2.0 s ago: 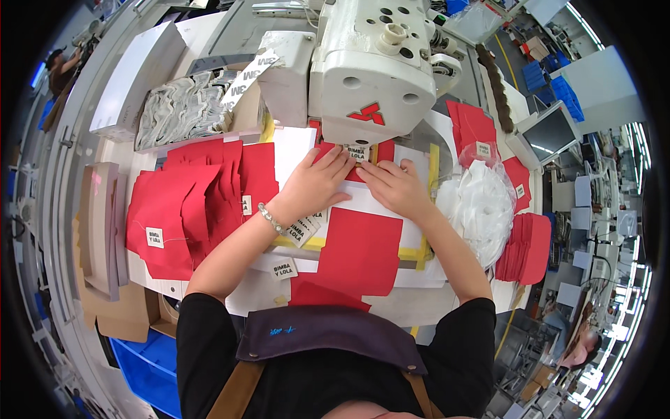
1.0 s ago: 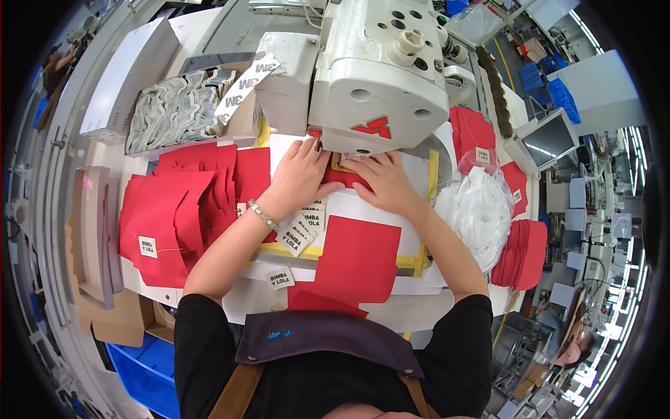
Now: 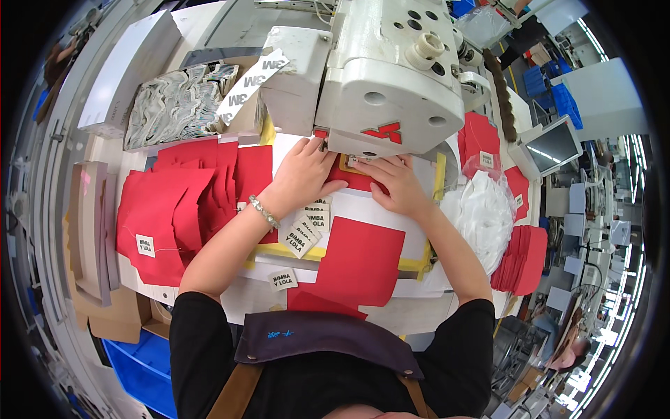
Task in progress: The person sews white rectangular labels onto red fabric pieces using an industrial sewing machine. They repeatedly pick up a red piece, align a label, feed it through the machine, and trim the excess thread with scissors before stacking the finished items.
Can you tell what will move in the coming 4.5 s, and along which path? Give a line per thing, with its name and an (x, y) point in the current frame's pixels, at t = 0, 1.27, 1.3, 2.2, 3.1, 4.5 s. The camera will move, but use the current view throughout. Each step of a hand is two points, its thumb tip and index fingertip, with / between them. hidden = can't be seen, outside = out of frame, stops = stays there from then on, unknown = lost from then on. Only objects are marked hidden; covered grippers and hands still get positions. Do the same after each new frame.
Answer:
red fabric piece with white label: (354, 173) (341, 175) (342, 175) (340, 162) (335, 168) (344, 178)
left hand: (345, 183)/(331, 151) (315, 168)/(327, 150) (314, 168)/(326, 150) (310, 153)/(316, 144) (294, 161)/(313, 143) (315, 167)/(333, 162)
right hand: (374, 185)/(357, 166) (370, 187)/(354, 168) (369, 187)/(354, 168) (371, 171)/(359, 156) (372, 179)/(359, 165) (370, 177)/(371, 170)

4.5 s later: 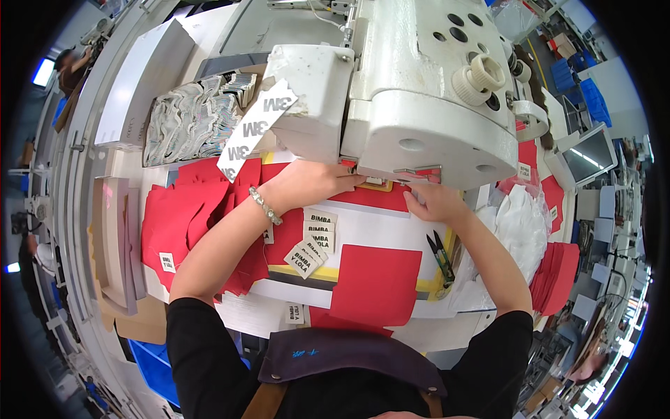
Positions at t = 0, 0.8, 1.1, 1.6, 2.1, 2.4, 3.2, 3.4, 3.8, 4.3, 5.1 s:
red fabric piece with white label: (375, 194) (371, 193) (371, 192) (372, 192) (370, 192) (370, 191) (371, 180) (367, 174) (370, 176) (381, 185) (387, 178)
left hand: (343, 182)/(362, 176) (350, 185)/(373, 179) (348, 186)/(373, 178) (350, 186)/(371, 176) (347, 189)/(365, 177) (341, 188)/(361, 176) (335, 176)/(346, 167) (328, 170)/(330, 163) (338, 172)/(342, 167) (337, 187)/(345, 169) (358, 197)/(357, 192)
right hand: (402, 192)/(403, 184) (407, 195)/(392, 177) (401, 197)/(393, 182) (398, 194)/(393, 183) (398, 194)/(392, 184) (397, 193)/(389, 182) (406, 171)/(408, 162) (406, 163)/(408, 155) (401, 173)/(402, 168) (423, 199)/(421, 201) (421, 200)/(422, 197)

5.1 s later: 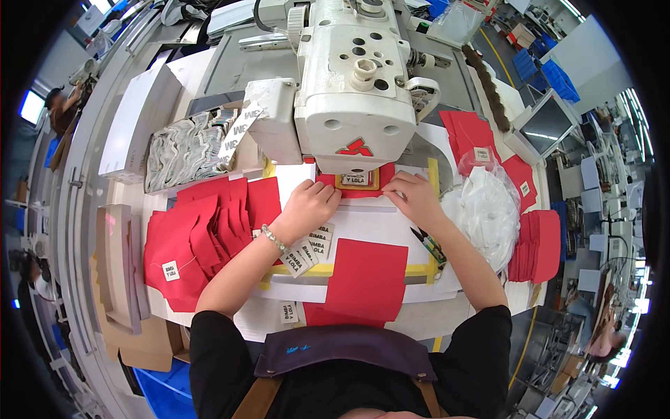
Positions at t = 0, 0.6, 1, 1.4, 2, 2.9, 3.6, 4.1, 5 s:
red fabric piece with white label: (355, 182) (340, 220) (337, 221) (337, 222) (336, 222) (291, 225) (302, 244) stops
black and green thread snips: (429, 245) (429, 245) (424, 241) (427, 243) (429, 238) (336, 200) (395, 234) (401, 235) (401, 235)
left hand: (333, 203)/(331, 198) (309, 269)/(316, 258) (302, 271)/(312, 258) (301, 274)/(311, 262) (301, 276)/(312, 262) (276, 287)/(286, 274) (276, 303)/(288, 289) stops
right hand: (387, 196)/(388, 193) (382, 263)/(376, 253) (422, 255)/(434, 239) (432, 255)/(439, 243) (435, 248)/(435, 231) (348, 208)/(343, 194) (390, 238)/(389, 220) (342, 263)/(320, 253) (343, 273)/(324, 267)

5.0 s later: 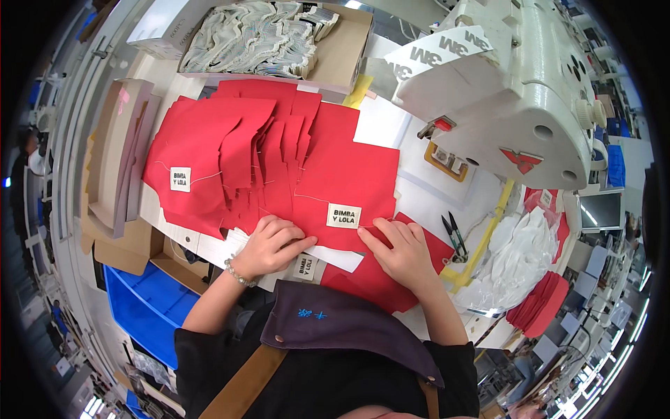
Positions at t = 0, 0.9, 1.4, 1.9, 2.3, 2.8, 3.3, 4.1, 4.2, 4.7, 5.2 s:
red fabric piece with white label: (348, 196) (348, 193) (366, 178) (381, 242) (385, 256) (388, 258) (390, 258) (412, 240) (417, 240) (429, 251) (428, 245)
left hand: (295, 247)/(313, 238) (302, 232)/(304, 228) (342, 204)/(357, 186) (357, 281)/(380, 276) (365, 290)/(379, 281) (368, 290)/(388, 278) (366, 282)/(381, 271) (382, 271)/(402, 269) (382, 271)/(404, 267) (379, 273)/(397, 258) (388, 270)/(401, 249)
right hand: (379, 245)/(363, 231) (368, 255)/(374, 230) (374, 211)/(379, 205) (401, 281)/(401, 249) (389, 286)/(398, 250) (390, 281)/(400, 251) (388, 278)/(396, 251) (399, 280)/(412, 260) (399, 279)/(414, 259) (392, 279)/(406, 258) (397, 274)/(412, 253)

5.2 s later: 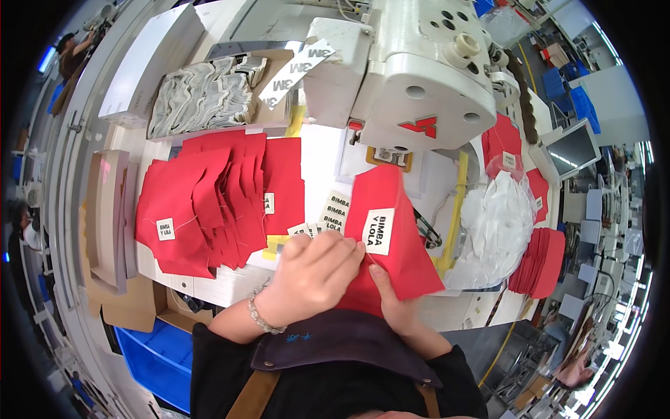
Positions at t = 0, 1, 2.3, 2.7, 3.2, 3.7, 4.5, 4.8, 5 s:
red fabric piece with white label: (385, 236) (345, 246) (349, 241) (351, 241) (349, 238) (352, 240) (247, 274) (174, 204) (181, 208)
left hand: (352, 266)/(355, 243) (331, 271)/(330, 235) (335, 265)/(334, 211) (335, 265)/(333, 207) (332, 260)/(326, 196) (333, 265)/(328, 203) (200, 234)/(206, 235) (129, 194)/(119, 191) (140, 191)/(109, 184)
right hand: (368, 271)/(376, 248) (394, 274)/(386, 264) (391, 267)/(386, 252) (381, 274)/(382, 251) (400, 260)/(386, 255) (405, 256)/(391, 247) (384, 274)/(390, 249) (403, 258)/(408, 238) (413, 252)/(418, 235)

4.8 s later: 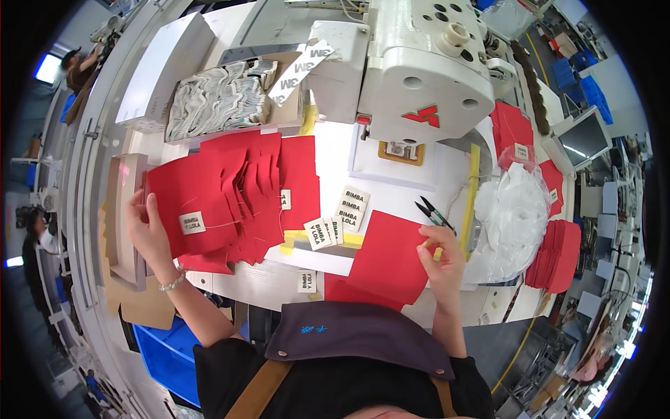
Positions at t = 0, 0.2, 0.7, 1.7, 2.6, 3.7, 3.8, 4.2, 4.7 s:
black and green thread snips: (435, 216) (435, 216) (448, 221) (469, 221) (469, 221) (469, 221) (469, 221) (469, 221) hidden
small thin white backing sheet: hidden hidden hidden (506, 199) (411, 205) (395, 159) (395, 158) (395, 154) (395, 152)
left hand: (148, 195)/(138, 193) (159, 191)/(128, 186) (341, 213)/(354, 198) (374, 244)/(387, 229) (396, 216)/(402, 197) (373, 205)/(390, 168) (374, 210)/(388, 173) (401, 204)/(412, 159) (404, 195)/(415, 154)
right hand: (418, 251)/(422, 231) (427, 245)/(432, 228) (448, 233)/(456, 223) (487, 211)/(487, 210) (428, 216)/(421, 209) (414, 187)/(409, 167) (414, 185)/(410, 167) (414, 184)/(411, 169) (426, 195)/(426, 179)

